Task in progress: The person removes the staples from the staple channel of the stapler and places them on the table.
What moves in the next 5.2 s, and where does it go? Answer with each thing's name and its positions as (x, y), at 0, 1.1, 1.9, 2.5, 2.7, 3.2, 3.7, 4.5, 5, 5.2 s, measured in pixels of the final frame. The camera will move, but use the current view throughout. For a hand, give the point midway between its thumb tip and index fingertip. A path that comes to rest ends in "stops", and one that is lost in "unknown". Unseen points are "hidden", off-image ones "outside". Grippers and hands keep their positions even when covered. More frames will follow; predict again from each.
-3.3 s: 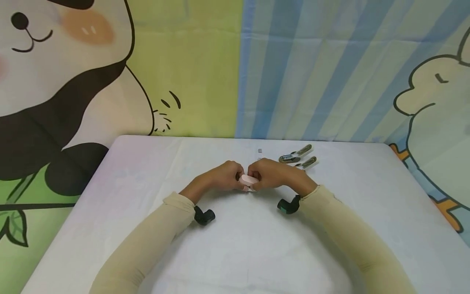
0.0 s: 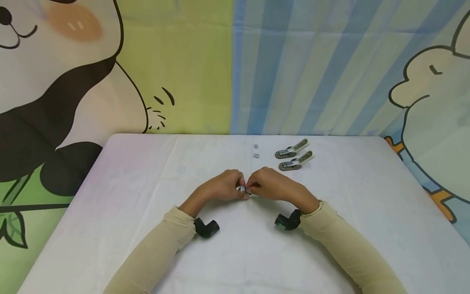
pink stapler: (246, 192) (241, 189) (245, 192) (255, 195) stops
small strip of staples: hidden hidden hidden (258, 172) (261, 170) (253, 164) stops
right hand: (246, 191) (243, 191) (248, 190) (259, 175) (262, 172) (252, 165) (254, 165) (258, 164) (256, 171) (254, 179)

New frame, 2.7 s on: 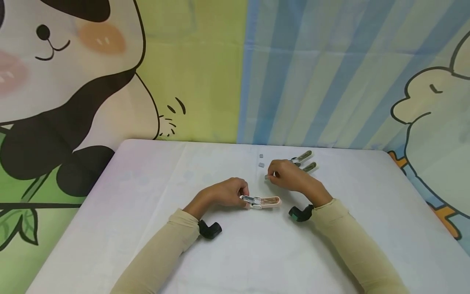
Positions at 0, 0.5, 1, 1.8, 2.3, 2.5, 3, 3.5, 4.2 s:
pink stapler: (260, 202) (259, 201) (259, 201) (259, 200) (260, 200) (259, 200) (260, 200) (267, 213) (296, 203)
small strip of staples: (267, 177) (259, 171) stops
left hand: (246, 204) (245, 204) (245, 203) (246, 202) (246, 203) (246, 203) (248, 204) (252, 218) (280, 209)
right hand: (267, 179) (258, 173) (259, 173) (263, 172) (261, 178) (260, 186) (269, 203) (279, 212) (305, 202)

